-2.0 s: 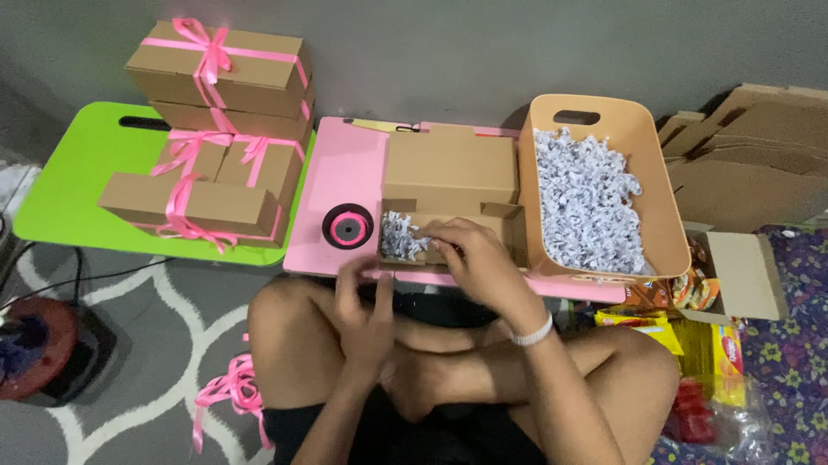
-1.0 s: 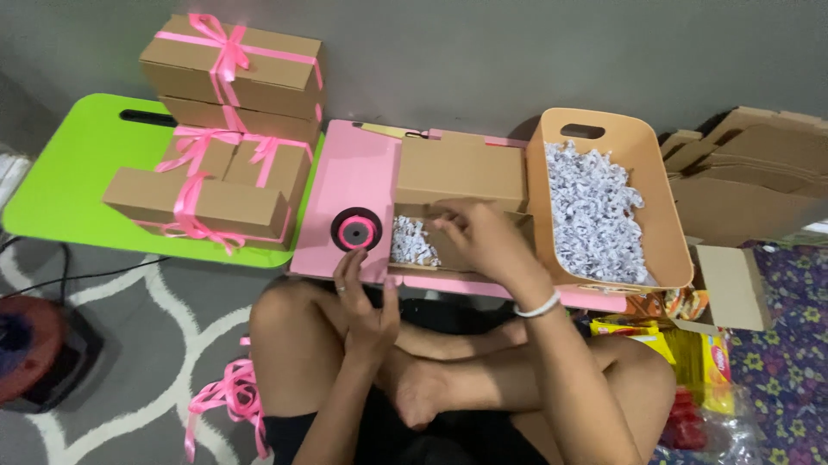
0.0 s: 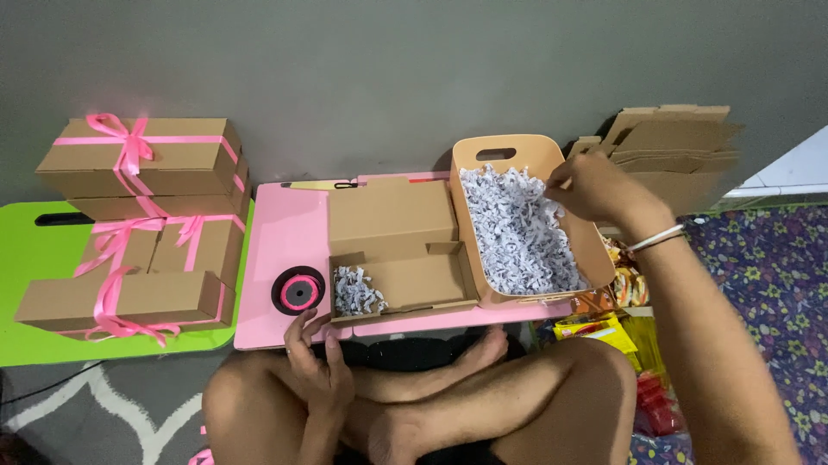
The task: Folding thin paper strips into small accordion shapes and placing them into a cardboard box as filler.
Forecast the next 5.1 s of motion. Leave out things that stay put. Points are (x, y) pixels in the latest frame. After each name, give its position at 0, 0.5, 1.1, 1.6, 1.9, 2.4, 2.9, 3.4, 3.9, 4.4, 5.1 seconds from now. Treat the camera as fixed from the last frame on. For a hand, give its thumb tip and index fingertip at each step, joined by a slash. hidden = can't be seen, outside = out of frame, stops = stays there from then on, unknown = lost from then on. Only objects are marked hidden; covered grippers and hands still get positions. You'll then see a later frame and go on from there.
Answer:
crumpled white paper strip: (538, 189) (542, 197) (438, 411) (425, 396) hidden hidden hidden hidden hidden hidden hidden
left hand: (327, 336)/(309, 312) (352, 364)/(327, 348) (393, 370)/(418, 354) (416, 386)/(422, 357) (457, 397)/(433, 346) (428, 379)/(412, 339) (386, 364)/(400, 371) (413, 369)/(407, 391) (424, 368)/(416, 389) (430, 372)/(428, 381) (350, 363)/(373, 304)
right hand: (549, 191)/(549, 192) (551, 192)/(539, 188) (429, 393)/(408, 388) (428, 382)/(415, 365) (437, 382)/(418, 367) (434, 395)/(402, 387) (419, 342)/(419, 368) (504, 221)/(504, 214) (551, 225)/(542, 214) (577, 228)/(568, 221) (438, 364)/(419, 293)

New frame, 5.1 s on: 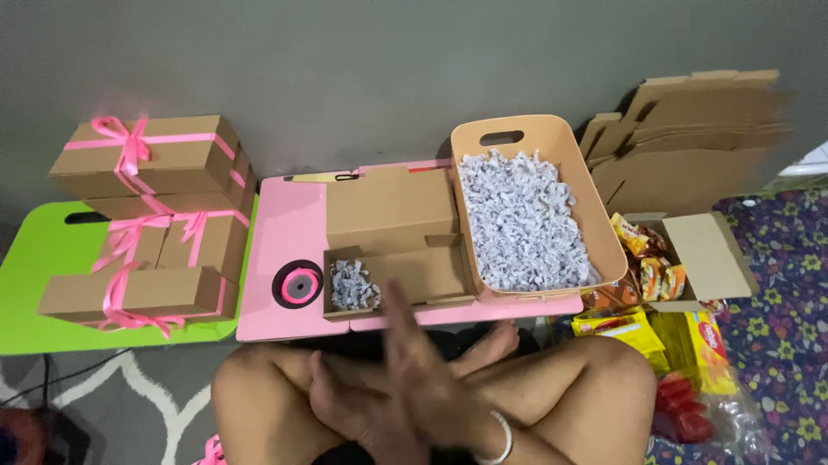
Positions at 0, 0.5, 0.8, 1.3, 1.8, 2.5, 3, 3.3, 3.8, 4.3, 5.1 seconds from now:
crumpled white paper strip: hidden (402, 336) (350, 262) hidden hidden hidden hidden hidden hidden hidden hidden
thin white paper strip: hidden hidden hidden (541, 178) (487, 229) (395, 316) (413, 324) (401, 327) stops
left hand: (322, 362)/(351, 301) (392, 331)/(402, 336) (378, 276)/(364, 266) (389, 309)/(387, 300) (428, 325)/(427, 310) (404, 315)/(404, 302) (415, 357)/(416, 346) (416, 354)/(416, 344) (410, 353)/(419, 347) (407, 341)/(411, 340) (407, 339)/(411, 341)
right hand: (406, 366)/(399, 289) (454, 280)/(436, 271) (573, 191)/(564, 187) (586, 167)/(586, 169) (594, 146)/(583, 144) (427, 348)/(419, 348) (438, 347)/(425, 341) (432, 346)/(420, 346) (423, 354)/(419, 341) (421, 346)/(414, 350) (419, 347)/(430, 342)

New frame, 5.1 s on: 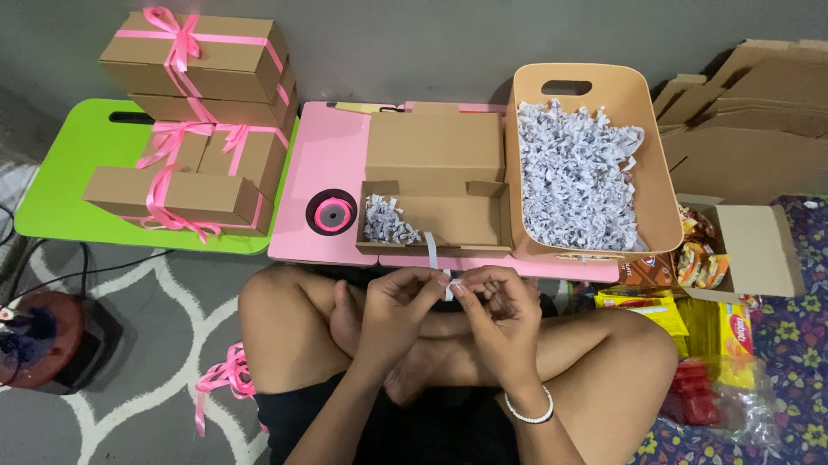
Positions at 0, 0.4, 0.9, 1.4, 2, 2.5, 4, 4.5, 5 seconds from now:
thin white paper strip: (436, 262) (438, 264) (438, 266) (440, 267) (429, 279) (421, 290) hidden hidden hidden
left hand: (445, 278)/(448, 281) (448, 283)/(455, 285) (448, 284)/(452, 287) (442, 281)/(452, 288) (411, 287)/(415, 291) (395, 287)/(397, 299) (407, 337)/(427, 285) (497, 325)/(455, 263) (386, 314)/(388, 252)
right hand: (458, 287)/(469, 284) (458, 285)/(477, 280) (458, 283)/(457, 275) (459, 287)/(468, 279) (446, 250)/(442, 240) (392, 203)/(382, 201) (476, 313)/(451, 276) unknown

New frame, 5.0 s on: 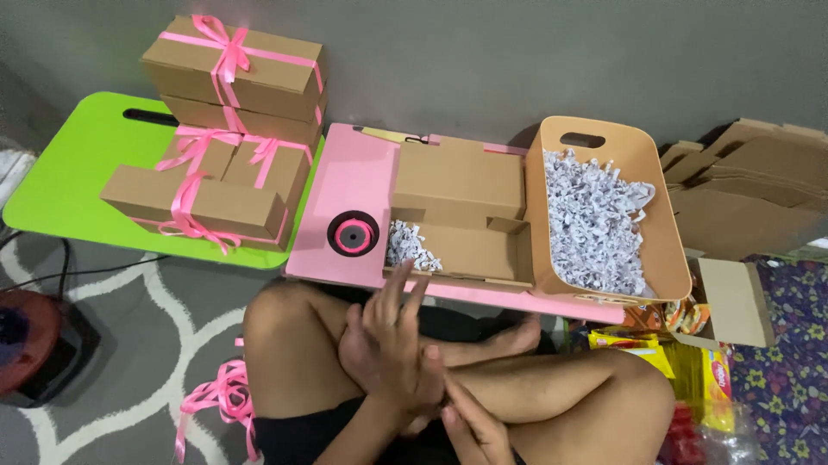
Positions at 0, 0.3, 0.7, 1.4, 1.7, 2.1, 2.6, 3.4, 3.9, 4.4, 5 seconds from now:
long white paper strip: hidden hidden hidden hidden hidden hidden (653, 173) (523, 285) (514, 273) (621, 294) (526, 281)
left hand: (435, 343)/(433, 280) (402, 335)/(429, 317) (386, 310)/(413, 339) (384, 274)/(364, 249) (404, 257)/(388, 229) (382, 290)/(403, 263) (459, 328)/(462, 319) (516, 273)/(514, 252) (485, 240)/(485, 240) (619, 216)/(630, 179) (540, 354)/(555, 348)
right hand: (438, 407)/(426, 364) (407, 419)/(400, 406) (482, 332)/(464, 327) (640, 397)/(670, 418) (646, 406)/(659, 421) (705, 254)/(701, 255) (668, 166)/(671, 170) (523, 281)/(518, 266) (541, 294)/(533, 283) (630, 304)/(627, 297) (542, 306)/(550, 291)

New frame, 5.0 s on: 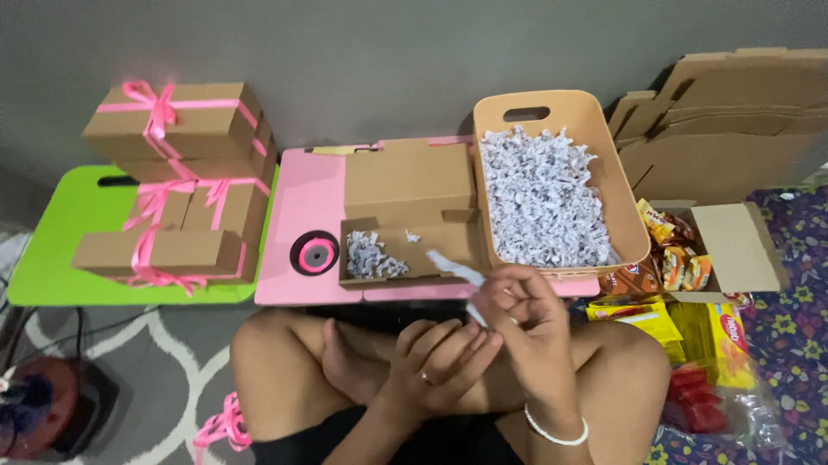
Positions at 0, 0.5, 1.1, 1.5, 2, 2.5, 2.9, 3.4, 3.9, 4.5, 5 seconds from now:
long white paper strip: (463, 274) (418, 330) (437, 400) (428, 356) (425, 353) (417, 343) (421, 342) (422, 339) (424, 331) (421, 322) (420, 333)
left hand: (481, 346)/(491, 339) (418, 343)/(419, 340) (433, 378)/(430, 377) (436, 375)/(432, 381) (418, 362)/(411, 337) (408, 333)/(412, 334) (415, 328)/(418, 329) (416, 328)/(421, 325) (418, 315)/(425, 316) (418, 316)/(428, 324) (415, 316)/(423, 324)
right hand: (482, 297)/(490, 279) (446, 329)/(434, 321) (426, 358)/(423, 362) (427, 355)/(423, 347) (425, 341)/(421, 339) (426, 333)/(424, 330) (428, 335)/(423, 330) (431, 327)/(427, 330) (431, 322)/(427, 319) (430, 324)/(433, 317) (427, 327)/(441, 320)

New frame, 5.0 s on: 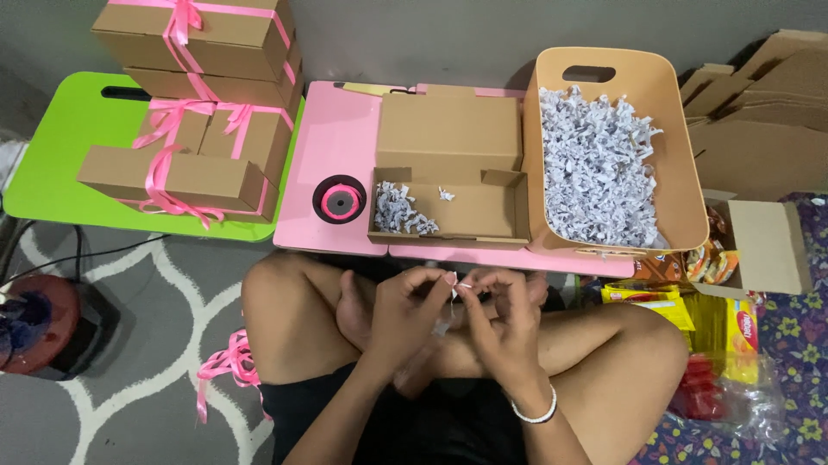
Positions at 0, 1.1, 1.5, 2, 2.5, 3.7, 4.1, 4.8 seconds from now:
long white paper strip: (454, 294) (466, 280) (449, 281) (433, 270) (441, 264) stops
left hand: (450, 277)/(456, 285) (458, 286)/(460, 283) (443, 278)/(444, 287) (431, 262)/(431, 264) (443, 263)/(443, 263) (442, 250)/(445, 254) (442, 257)/(441, 259) (438, 261)/(440, 265)
right hand: (464, 290)/(480, 284) (469, 286)/(491, 276) (515, 324)/(525, 318) (479, 285)/(542, 237) (473, 277)/(497, 248) (452, 259)/(473, 246) (451, 261)/(474, 241) (452, 263)/(477, 252)

